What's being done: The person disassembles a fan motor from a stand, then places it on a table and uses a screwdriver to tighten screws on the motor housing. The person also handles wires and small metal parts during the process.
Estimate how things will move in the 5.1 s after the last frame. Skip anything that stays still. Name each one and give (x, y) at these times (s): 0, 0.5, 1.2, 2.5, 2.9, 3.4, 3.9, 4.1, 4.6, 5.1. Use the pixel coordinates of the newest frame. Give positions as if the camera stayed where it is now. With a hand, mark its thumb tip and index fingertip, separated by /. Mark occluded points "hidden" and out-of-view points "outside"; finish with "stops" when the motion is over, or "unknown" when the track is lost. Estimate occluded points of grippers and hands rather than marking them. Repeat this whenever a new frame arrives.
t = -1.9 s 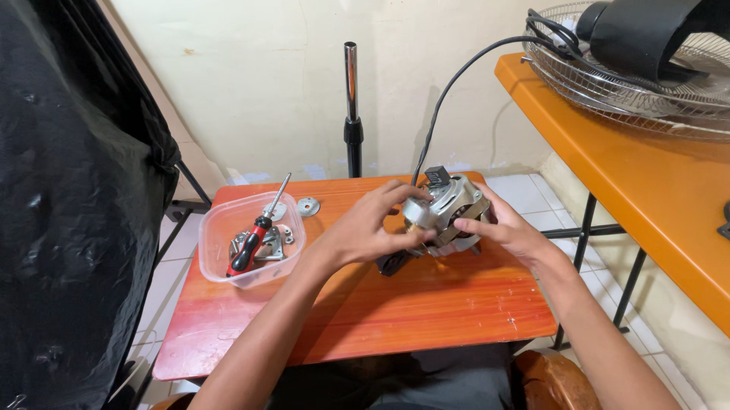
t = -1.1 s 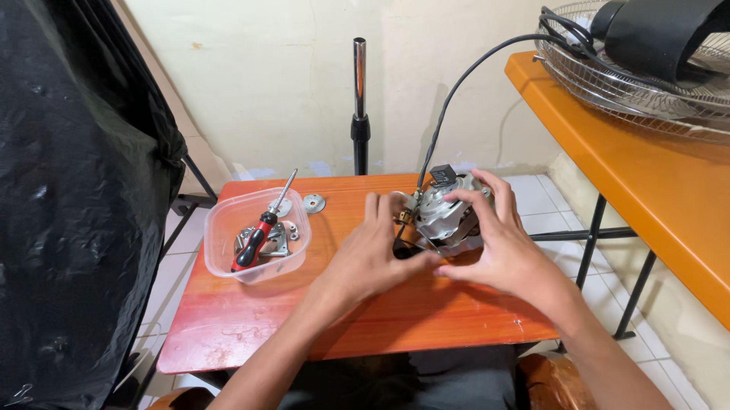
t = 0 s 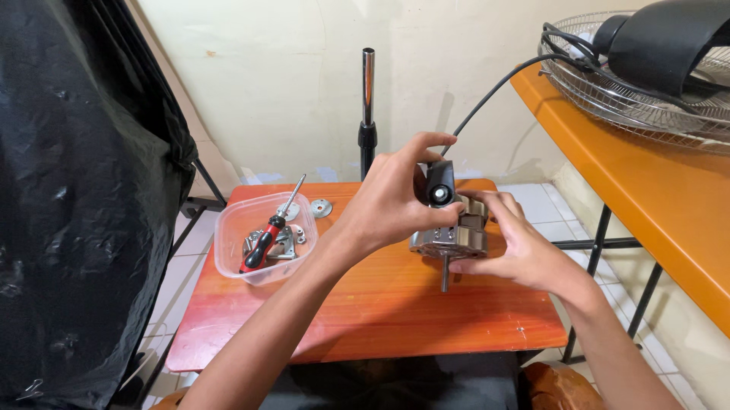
metal fan motor with black neck bracket: (453, 231) (453, 232) (434, 234) (458, 228) (459, 230) (462, 235) (459, 234) stops
red and black screwdriver: (271, 230) (271, 230) (271, 230) (304, 163) (406, 197) (408, 227) (409, 222) (407, 222) (413, 166) (410, 153)
left hand: (457, 212)/(451, 136) (466, 193)/(466, 144) (398, 217)/(415, 183) (322, 155)/(313, 139) (416, 200)/(424, 170) (435, 241)/(455, 215) (428, 240)/(435, 214) (418, 237)/(429, 207) (397, 156)/(396, 146) (390, 129)/(390, 126)
right hand: (454, 269)/(465, 191) (461, 205)/(476, 152) (432, 199)/(439, 160) (487, 182)/(459, 172) (492, 192)/(462, 182) (483, 200)/(465, 181) (473, 203)/(467, 176) (472, 203)/(460, 185) (479, 205)/(462, 182) (453, 246)/(471, 165)

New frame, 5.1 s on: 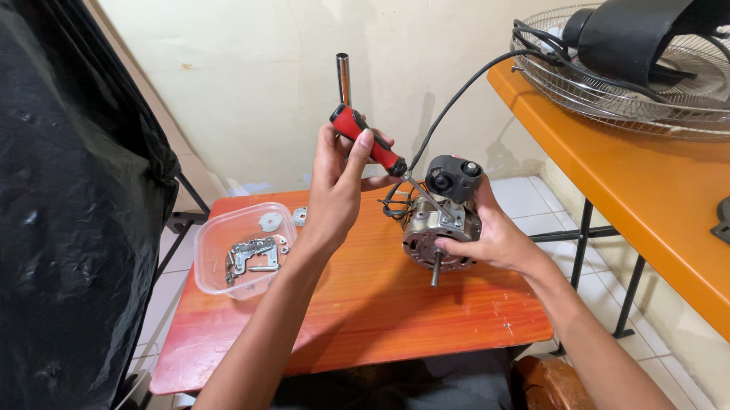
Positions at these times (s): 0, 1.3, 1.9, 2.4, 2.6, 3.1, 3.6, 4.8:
red and black screwdriver: (384, 156) (385, 158) (452, 150) (465, 151) (465, 151) (455, 150) (456, 151) (453, 144)
left hand: (365, 132)/(365, 129) (416, 180)/(385, 139) (448, 187)/(445, 137) (458, 186)/(458, 142) (452, 193)/(451, 154) (468, 180)/(449, 160) (437, 173)/(435, 144) (474, 95)/(487, 58)
right hand: (438, 246)/(452, 164) (460, 202)/(447, 170) (467, 205)/(452, 168) (475, 133)/(460, 99) (470, 134)/(463, 105) (450, 132)/(450, 106) (458, 141)/(446, 131) (412, 199)/(441, 140)

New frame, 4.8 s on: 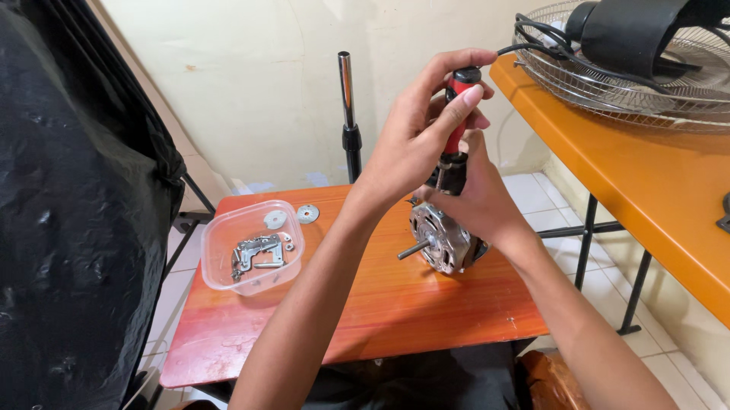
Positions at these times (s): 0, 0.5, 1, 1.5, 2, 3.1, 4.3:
metal fan motor with black neck bracket: (447, 232) (441, 230) (440, 227) stops
red and black screwdriver: (453, 139) (439, 136) (452, 134) (451, 133) (453, 147) (463, 157) (462, 148)
left hand: (473, 92)/(486, 57) (460, 69)/(467, 76) (483, 68)/(490, 89) (491, 73)/(498, 80) (470, 111)/(494, 79) (504, 100)/(502, 138) (505, 79)/(490, 112)
right hand: (414, 195)/(442, 137) (430, 245)/(453, 188) (433, 243)/(432, 160) (436, 245)/(427, 162) (437, 246)/(432, 155) (434, 244)/(431, 178) (431, 241)/(438, 180)

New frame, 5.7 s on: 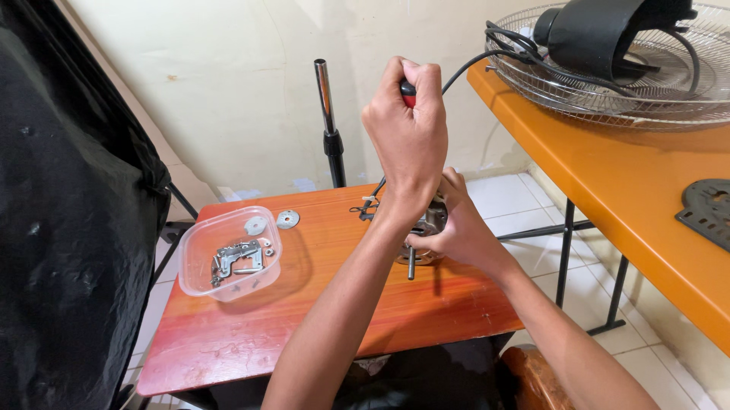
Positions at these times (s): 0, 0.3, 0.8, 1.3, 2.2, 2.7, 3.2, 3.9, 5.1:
red and black screwdriver: (409, 139) (444, 139) (439, 145) (406, 137) (403, 140) (398, 141) (422, 138) (432, 153) (413, 137)
left hand: (422, 66)/(426, 94) (472, 73)/(477, 109) (482, 81)/(452, 120) (423, 65)/(422, 105) (430, 73)/(409, 110) (416, 76)/(395, 112) (422, 78)/(450, 95) (468, 127)/(468, 125) (432, 72)/(424, 111)
right hand: (405, 239)/(413, 179) (405, 242)/(418, 182) (406, 240)/(417, 187) (406, 237)/(419, 189) (401, 239)/(411, 193) (406, 241)/(414, 192) (410, 239)/(413, 191) (412, 238)/(418, 193) (404, 237)/(422, 189)

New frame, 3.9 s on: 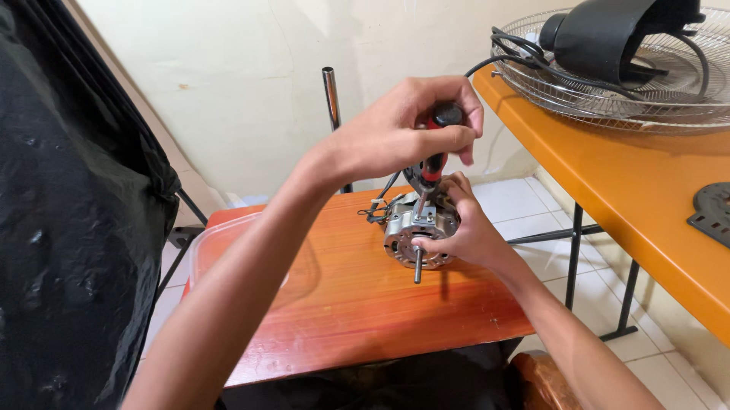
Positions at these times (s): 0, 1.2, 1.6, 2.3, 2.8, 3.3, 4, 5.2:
red and black screwdriver: (433, 162) (415, 145) (415, 143) (405, 146) (412, 152) (400, 153) (411, 156) (417, 149)
left hand: (469, 137)/(469, 134) (433, 82)/(425, 120) (431, 76)/(423, 109) (434, 112)/(415, 80) (449, 127)/(414, 103) (412, 110)/(378, 110) (425, 144)/(419, 101) (431, 127)/(415, 106)
right hand: (415, 245)/(421, 200) (407, 243)/(425, 195) (409, 242)/(427, 197) (411, 242)/(430, 185) (412, 243)/(431, 191) (411, 240)/(428, 206) (409, 228)/(419, 214) (407, 233)/(425, 212)

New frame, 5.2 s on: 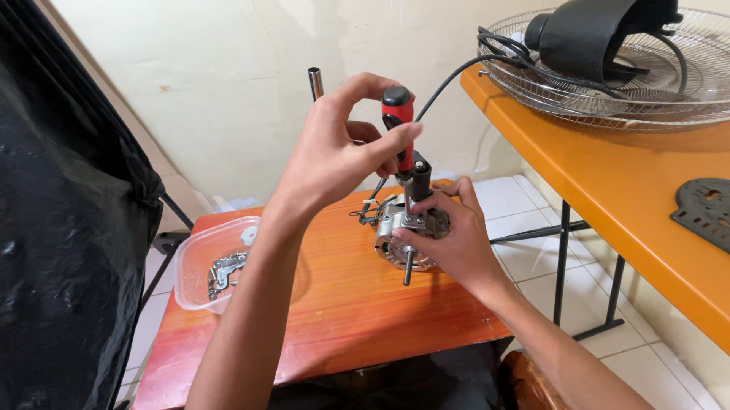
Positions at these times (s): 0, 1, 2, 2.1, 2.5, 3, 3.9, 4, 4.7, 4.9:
red and black screwdriver: (403, 151) (386, 157) (390, 156) (389, 155) (393, 157) (372, 162) (364, 170) stops
left hand: (416, 129)/(400, 107) (411, 144)/(385, 120) (409, 146)/(387, 125) (399, 146)/(392, 126) (414, 145)/(371, 132) (406, 139)/(371, 133) (404, 152)/(356, 144) (392, 154)/(359, 139) (387, 163)/(350, 150) (387, 157)/(345, 133)

